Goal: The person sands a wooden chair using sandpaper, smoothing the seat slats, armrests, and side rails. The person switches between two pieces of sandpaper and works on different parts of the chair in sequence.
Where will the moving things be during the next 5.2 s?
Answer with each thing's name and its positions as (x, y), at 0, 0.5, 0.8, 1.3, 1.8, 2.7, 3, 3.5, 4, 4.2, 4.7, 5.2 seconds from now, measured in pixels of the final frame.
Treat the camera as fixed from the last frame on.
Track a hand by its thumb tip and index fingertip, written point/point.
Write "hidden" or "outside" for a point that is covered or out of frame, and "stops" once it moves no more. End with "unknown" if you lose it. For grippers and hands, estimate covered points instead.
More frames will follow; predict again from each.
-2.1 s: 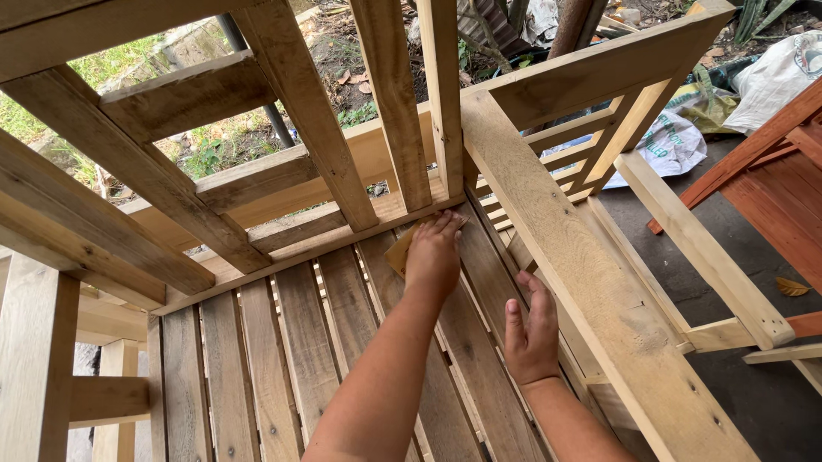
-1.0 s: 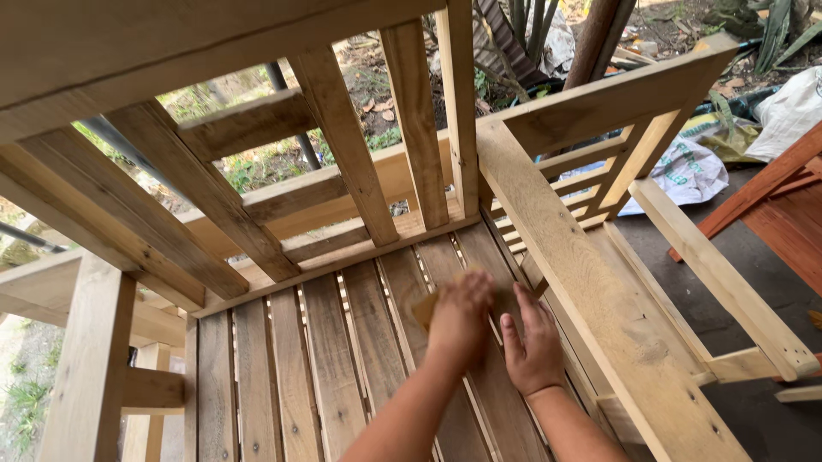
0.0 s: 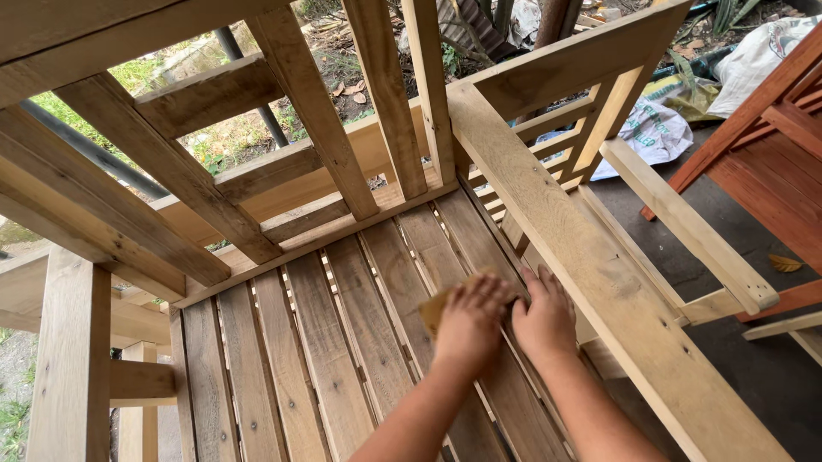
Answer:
folded tan and black sandpaper: (460, 305) (470, 311) (374, 298) (424, 331) (380, 318) (417, 411) (443, 429) outside outside (410, 432) (421, 414) (409, 421)
left hand: (489, 309)/(499, 282) (506, 308)/(517, 294) (401, 290)/(417, 267) (459, 338)/(470, 316) (356, 301)/(381, 297) outside stops
right hand: (520, 297)/(527, 268) (560, 286)/(549, 268) (543, 289)/(537, 271) (524, 287)/(526, 267) (462, 342)/(463, 284) (405, 458)/(383, 417) outside/(430, 430) outside outside outside/(387, 432) (416, 455)/(397, 412) outside/(387, 428)

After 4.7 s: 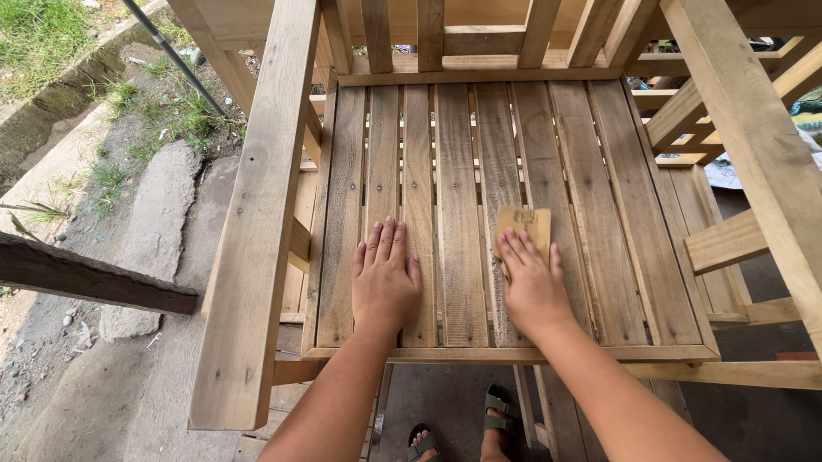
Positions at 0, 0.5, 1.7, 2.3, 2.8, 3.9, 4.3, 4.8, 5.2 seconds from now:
folded tan and black sandpaper: (524, 240) (515, 238) (527, 314) (545, 324) (544, 321) (496, 304) (520, 299) (494, 292) (513, 295)
left hand: (412, 257)/(398, 221) (414, 257)/(400, 221) (412, 263)/(402, 230) (415, 288)/(398, 250) stops
right hand: (506, 270)/(502, 233) (500, 271)/(490, 240) (541, 358)/(511, 335) (562, 369)/(524, 341) (556, 362)/(518, 337) (519, 349)/(488, 328) (529, 342)/(503, 318) (506, 339)/(479, 311) (518, 337)/(493, 312)

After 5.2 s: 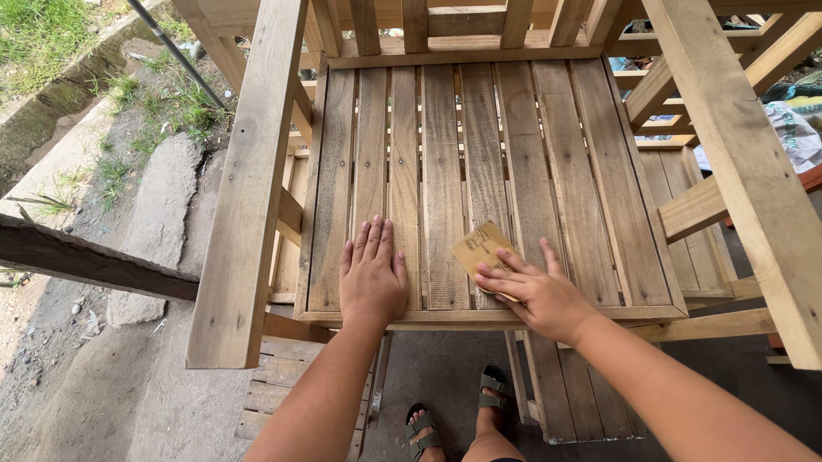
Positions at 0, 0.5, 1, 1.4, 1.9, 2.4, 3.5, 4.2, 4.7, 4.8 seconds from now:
folded tan and black sandpaper: (492, 261) (497, 262) (495, 260) (528, 273) (515, 250) (500, 242) (489, 219) (489, 242) (425, 285) (418, 281)
left hand: (398, 255)/(385, 220) (398, 255)/(385, 221) (398, 255)/(384, 220) (398, 255)/(385, 221) (400, 254)/(386, 220) (400, 254)/(386, 221) (401, 255)/(387, 222) (401, 254)/(387, 219) (447, 289)/(449, 288) (437, 291)/(448, 280)
right hand: (497, 299)/(473, 277) (503, 300)/(483, 282) (499, 299)/(478, 280) (530, 308)/(509, 287) (514, 288)/(494, 270) (498, 278)/(481, 258) (488, 251)/(468, 222) (488, 279)/(469, 244) (557, 263)/(566, 241) (562, 246)/(574, 223)

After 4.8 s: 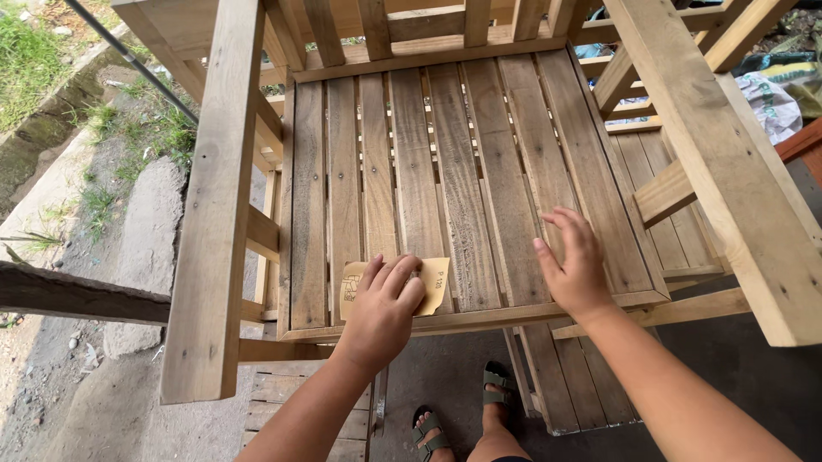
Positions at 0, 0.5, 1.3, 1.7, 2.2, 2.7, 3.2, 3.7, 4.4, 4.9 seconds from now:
folded tan and black sandpaper: (394, 287) (436, 302) (454, 287) (446, 285) (454, 286) (416, 296) (414, 291) (420, 305) (446, 275) (442, 288)
left hand: (414, 296)/(424, 283) (484, 322)/(487, 297) (475, 327)/(493, 302) (478, 326)/(496, 302) (481, 324)/(498, 300) (461, 332)/(476, 298) (443, 320)/(473, 299) (465, 317)/(471, 287) (486, 289)/(488, 264) (478, 302)/(486, 272)
right hand: (535, 239)/(545, 214) (517, 246)/(535, 218) stops

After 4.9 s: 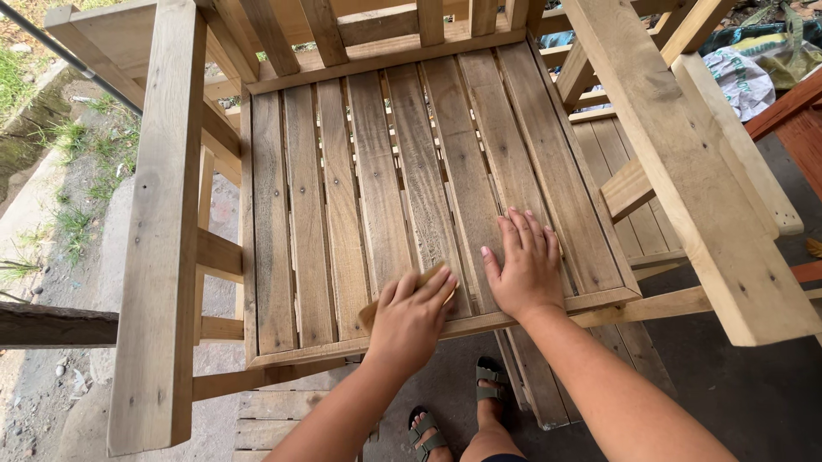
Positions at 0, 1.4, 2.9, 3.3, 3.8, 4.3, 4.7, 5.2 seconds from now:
folded tan and black sandpaper: (406, 298) (389, 288) (417, 219) (405, 225) (411, 211) (408, 212) (413, 193) (405, 200)
left hand: (444, 310)/(451, 279) (436, 284)/(441, 254) (451, 232)/(453, 207) (441, 228)/(443, 203) (444, 221)/(445, 199) (445, 215)/(447, 193) (448, 197)/(448, 177) (440, 201)/(441, 181)
right hand: (486, 250)/(503, 218) (468, 221)/(459, 191) (476, 206)/(472, 178) (462, 206)/(474, 171) (471, 204)/(474, 171) stops

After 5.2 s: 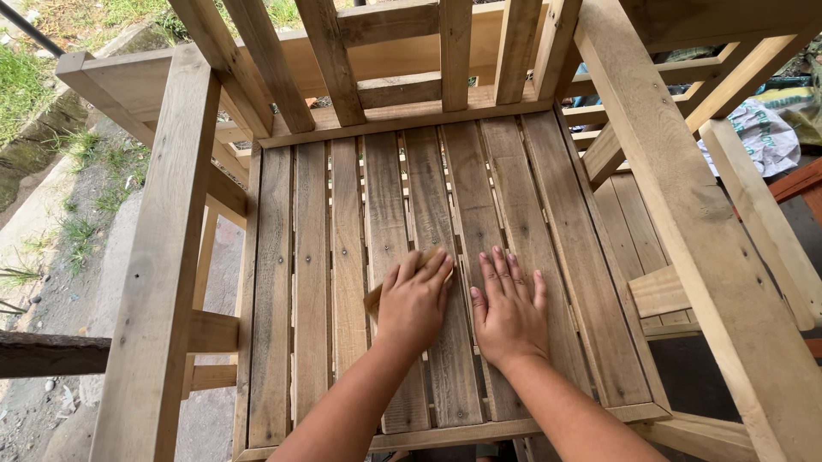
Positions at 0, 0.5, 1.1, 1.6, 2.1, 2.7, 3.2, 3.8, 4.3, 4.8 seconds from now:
folded tan and black sandpaper: (407, 282) (400, 297) (395, 299) (391, 298) (395, 274) (393, 310) (394, 315) (394, 293) (396, 380) (393, 390)
left hand: (445, 286)/(448, 263) (441, 299)/(445, 272) (439, 301)/(442, 277) (435, 291)/(438, 266) (432, 281)/(432, 256) (435, 290)/(435, 265) (433, 306)/(433, 278) (434, 280)/(436, 258) (437, 383)/(441, 350) (440, 386)/(441, 355)

